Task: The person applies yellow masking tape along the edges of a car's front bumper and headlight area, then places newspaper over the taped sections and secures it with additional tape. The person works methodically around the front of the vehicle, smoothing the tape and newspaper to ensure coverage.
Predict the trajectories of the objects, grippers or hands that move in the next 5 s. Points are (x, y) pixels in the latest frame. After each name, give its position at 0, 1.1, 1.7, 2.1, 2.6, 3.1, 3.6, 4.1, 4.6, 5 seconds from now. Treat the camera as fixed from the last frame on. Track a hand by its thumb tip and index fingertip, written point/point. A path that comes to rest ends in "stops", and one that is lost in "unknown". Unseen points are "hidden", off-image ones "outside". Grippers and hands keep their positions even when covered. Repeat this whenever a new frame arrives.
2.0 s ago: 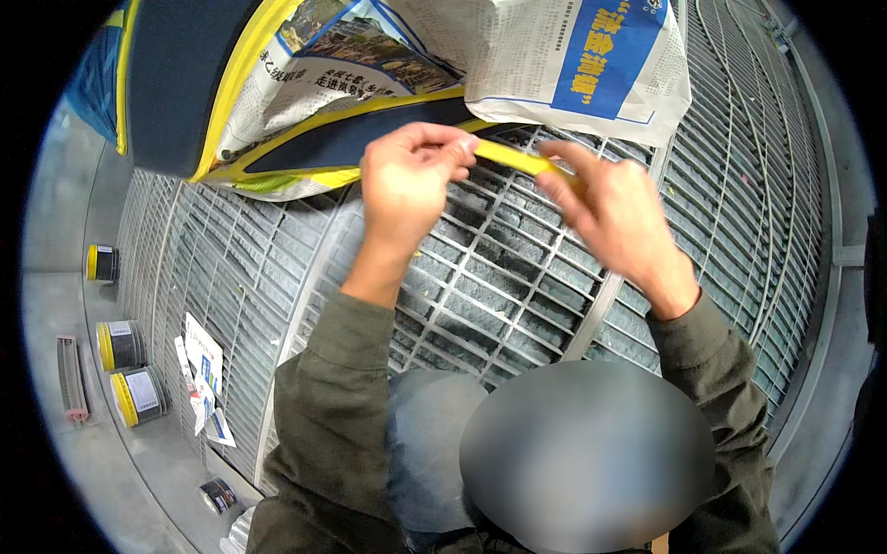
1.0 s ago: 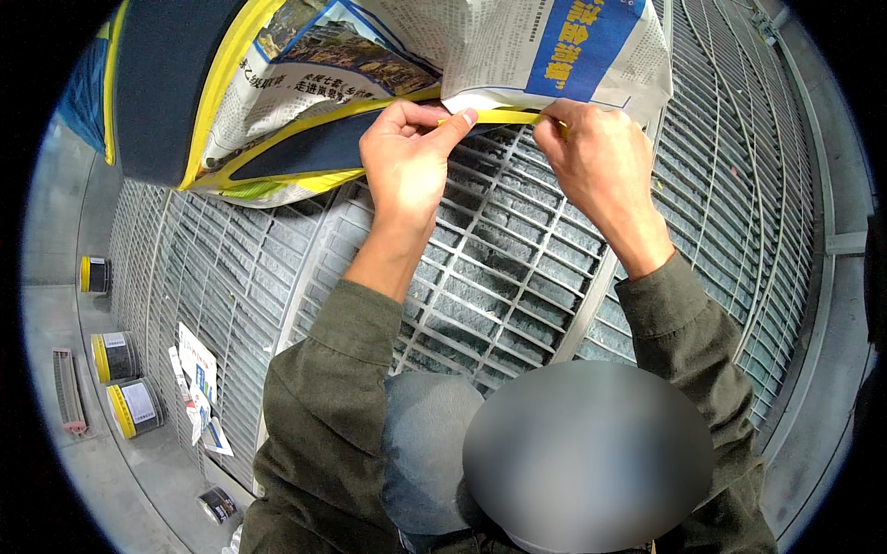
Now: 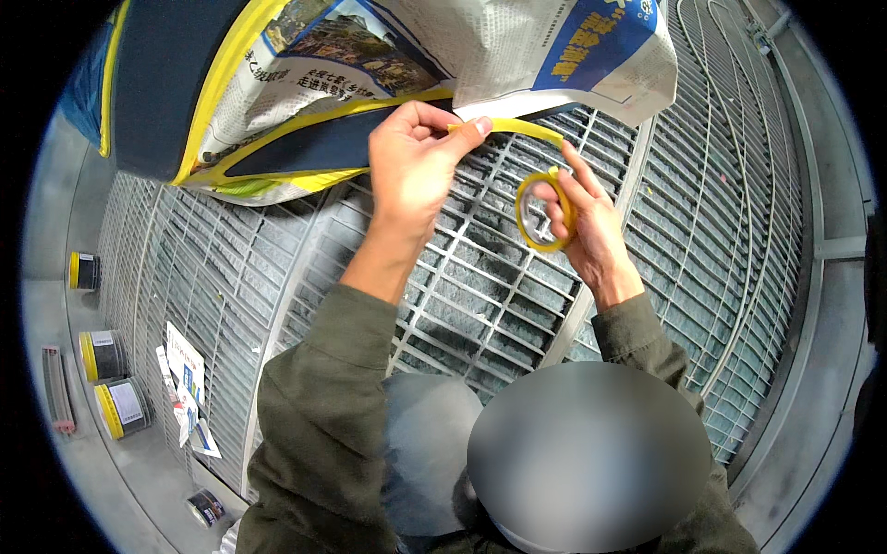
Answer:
yellow masking tape roll: (545, 212) (531, 180) (522, 171) (517, 164) (502, 161) hidden hidden hidden hidden hidden
newspaper sheet with blue banner: (561, 53) (549, 48) (546, 50) (551, 55) (550, 62) (550, 56) (545, 59) (545, 59) (542, 62) (544, 69)
long yellow tape strip: (513, 127) (494, 119) (486, 115) (481, 117) (475, 118) (463, 93) (458, 92) (452, 91) (462, 90) (464, 90)
left hand: (479, 124)/(460, 122) (447, 120)/(439, 122) (448, 119)/(435, 118) (453, 117)/(438, 116) (456, 115)/(445, 111) (434, 94)/(419, 94) (435, 92)/(422, 96) (408, 96)/(388, 111) (460, 159)/(474, 115) (457, 151)/(467, 125)
right hand: (563, 172)/(558, 148) (513, 151)/(517, 120) (511, 112)/(503, 117) (504, 111)/(504, 113) (493, 110)/(498, 113) (495, 89)/(509, 90) (490, 83)/(511, 82) (489, 79)/(517, 76) (489, 85)/(509, 86) (502, 92)/(498, 85)

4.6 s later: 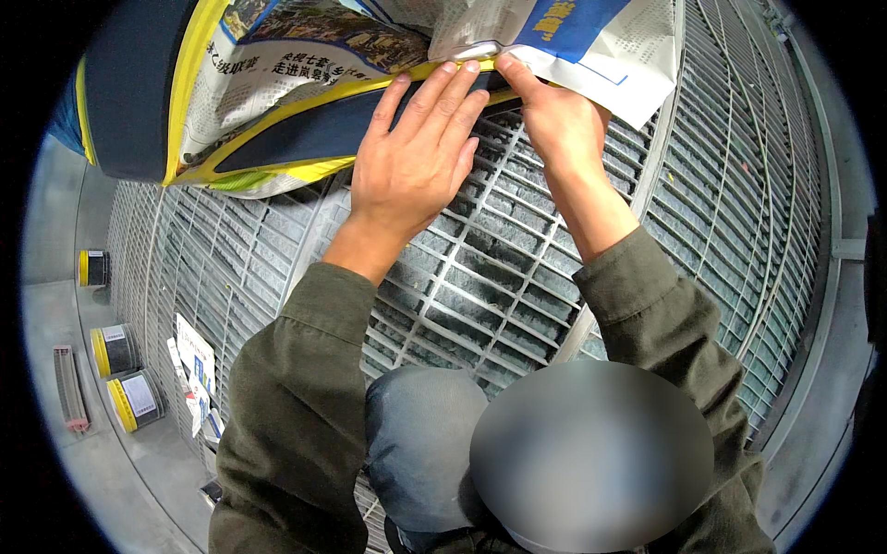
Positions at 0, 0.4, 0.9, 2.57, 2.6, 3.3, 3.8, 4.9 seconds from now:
yellow masking tape roll: hidden hidden hidden (582, 217) (584, 217) (578, 223) (535, 202) (448, 161)
newspaper sheet with blue banner: (557, 35) (560, 42) (568, 43) outside outside outside outside outside
long yellow tape strip: (464, 65) (466, 65) (482, 61) (474, 59) stops
left hand: (467, 143)/(482, 94) (463, 133)/(474, 104) (469, 132)/(493, 102) (450, 39)/(463, 37) (451, 39)/(464, 38) outside (432, 100)/(436, 92) (412, 18)/(410, 1)
right hand: (498, 61)/(521, 62) (513, 67)/(507, 60) (537, 81)/(525, 55) (537, 217)/(539, 218) (536, 216)/(539, 218) (528, 225)/(532, 228) (537, 213)/(525, 152) (435, 90)/(419, 113)

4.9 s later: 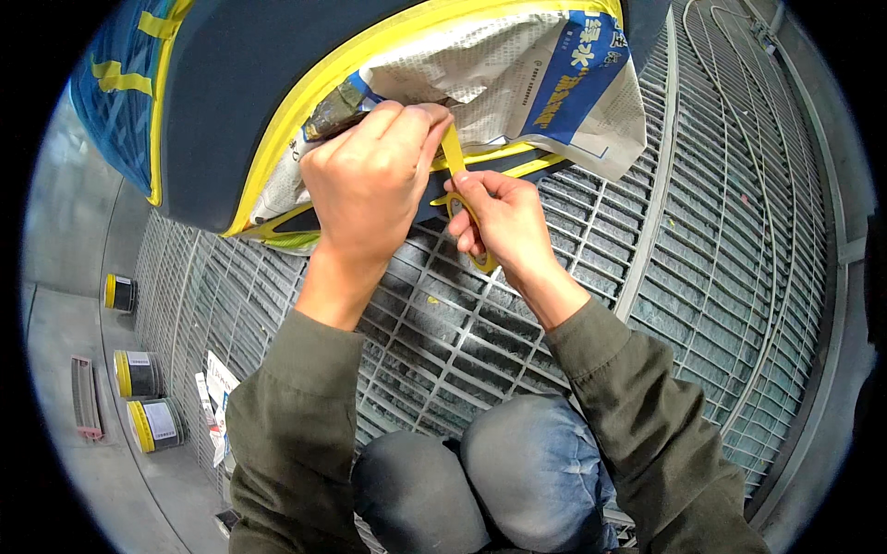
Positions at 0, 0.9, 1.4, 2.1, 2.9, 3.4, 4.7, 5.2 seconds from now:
yellow masking tape roll: (471, 233) (468, 247) (492, 276) (489, 241) (486, 215) (473, 211) (531, 169) (526, 159)
short yellow tape strip: (452, 148) (450, 139) (448, 134) (449, 126) stops
left hand: (440, 125)/(438, 112) (456, 138)/(428, 145) (456, 151)/(427, 162) (468, 214)/(451, 212) (398, 111)/(376, 115) (434, 119)/(408, 135) (428, 172)/(419, 169) (423, 168)/(407, 175)
right hand: (459, 174)/(446, 193) (488, 196)/(468, 202) (505, 232)/(483, 234) (494, 237)/(484, 199) (448, 146)/(446, 171) (465, 139)/(445, 166) (506, 166)/(517, 163) (501, 148)/(519, 156)

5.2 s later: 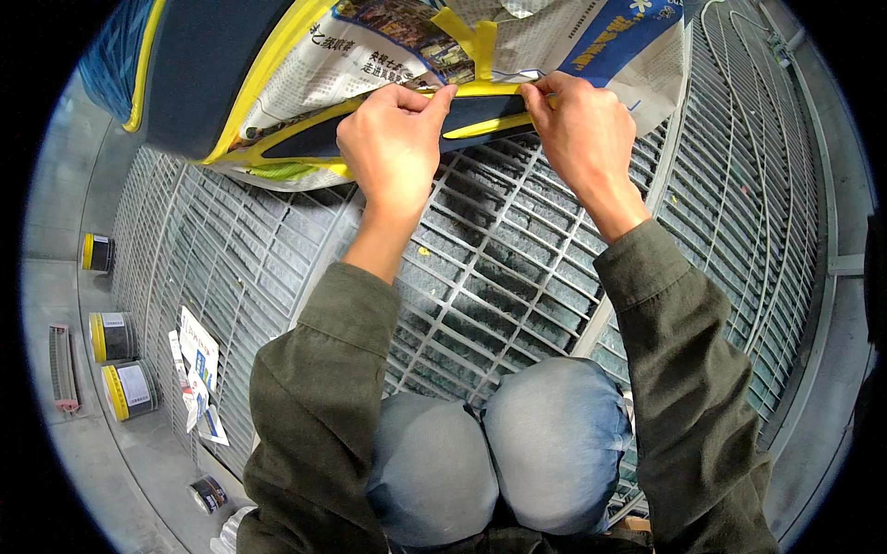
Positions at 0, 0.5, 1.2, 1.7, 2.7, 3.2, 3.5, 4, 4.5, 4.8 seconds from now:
yellow masking tape roll: (550, 102) (550, 103) (564, 234) (561, 250) (654, 89) (657, 83) (656, 76) (645, 147) (651, 88) (655, 99)
newspaper sheet with blue banner: (582, 42) (582, 42) (582, 42) (582, 42) (561, 21) (560, 15) (563, 8) (562, 13) (566, 27) (569, 36)
left hand: (438, 98)/(420, 105) (482, 147)/(498, 118) (513, 148)/(530, 119) (526, 144)/(548, 116) (488, 147)/(536, 115) (494, 143)/(541, 112) (515, 144)/(557, 111) (545, 121)/(561, 101) (541, 111)/(563, 89) (537, 136)/(573, 109)
right hand: (526, 87)/(542, 100) (527, 90)/(543, 99) (582, 190)/(566, 193) (572, 212)/(556, 211) (614, 80)/(616, 76) (619, 76)/(618, 71) (616, 72)/(616, 63) (605, 137)/(616, 119) (605, 84)/(610, 73) (609, 101)/(613, 89)

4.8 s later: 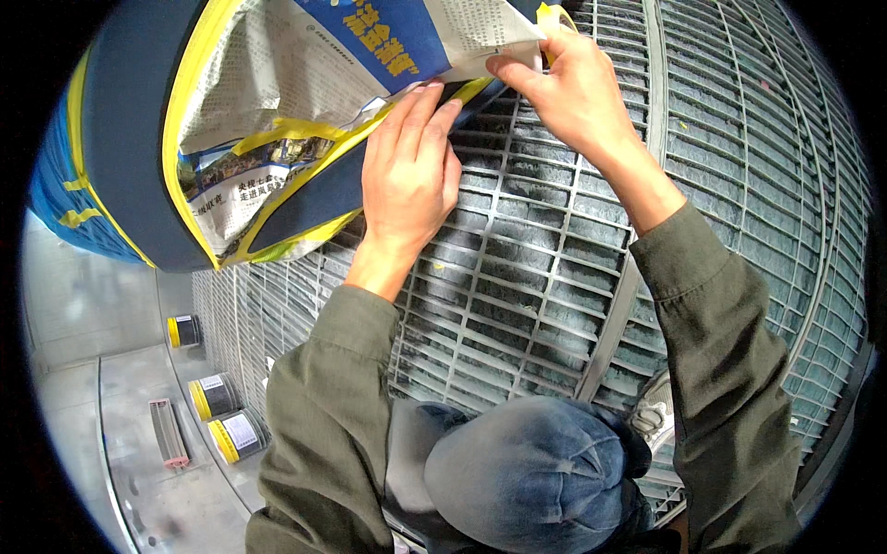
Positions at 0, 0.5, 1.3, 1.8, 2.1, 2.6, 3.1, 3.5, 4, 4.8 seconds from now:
yellow masking tape roll: (556, 28) (559, 15) (551, 95) (521, 63) (525, 58) (527, 64) (519, 54) (518, 56) (521, 56) (528, 51)
left hand: (442, 143)/(456, 99) (470, 154)/(476, 127) (458, 98)/(456, 102) (448, 78)/(443, 88) (446, 76)/(443, 84) (442, 76)/(442, 82) (445, 69)/(442, 79) (449, 69)/(449, 83) (453, 74)/(453, 96) (480, 54)/(485, 81)
right hand: (496, 65)/(504, 45) (499, 39)/(499, 26) (514, 92)/(525, 84) (487, 63)/(513, 62) (489, 59)/(505, 47) (488, 63)/(502, 51) (494, 61)/(506, 58) (493, 61)/(508, 59) (478, 57)/(500, 43) (502, 43)/(510, 46)

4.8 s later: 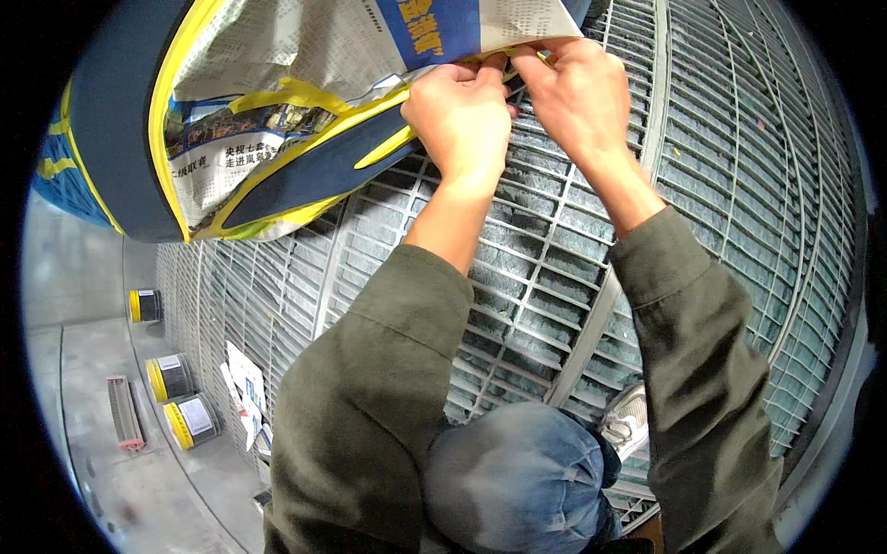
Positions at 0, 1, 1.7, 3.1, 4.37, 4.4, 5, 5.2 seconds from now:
yellow masking tape roll: (546, 58) (516, 156) (520, 66) (513, 69) (598, 198) (602, 197) (613, 232) (618, 234)
left hand: (498, 52)/(496, 80) (473, 103)/(480, 125) (429, 88)/(426, 95) (466, 144)/(474, 90) (470, 140)/(483, 86) (469, 139)/(482, 85) (485, 60)/(497, 78) (485, 57)/(496, 71)
right hand: (522, 46)/(528, 50) (519, 144)/(506, 122) (490, 67)/(515, 66) (481, 59)/(507, 68) (610, 145)/(595, 152) (617, 142)/(601, 148) (636, 189)/(621, 191) (642, 192)/(628, 192)

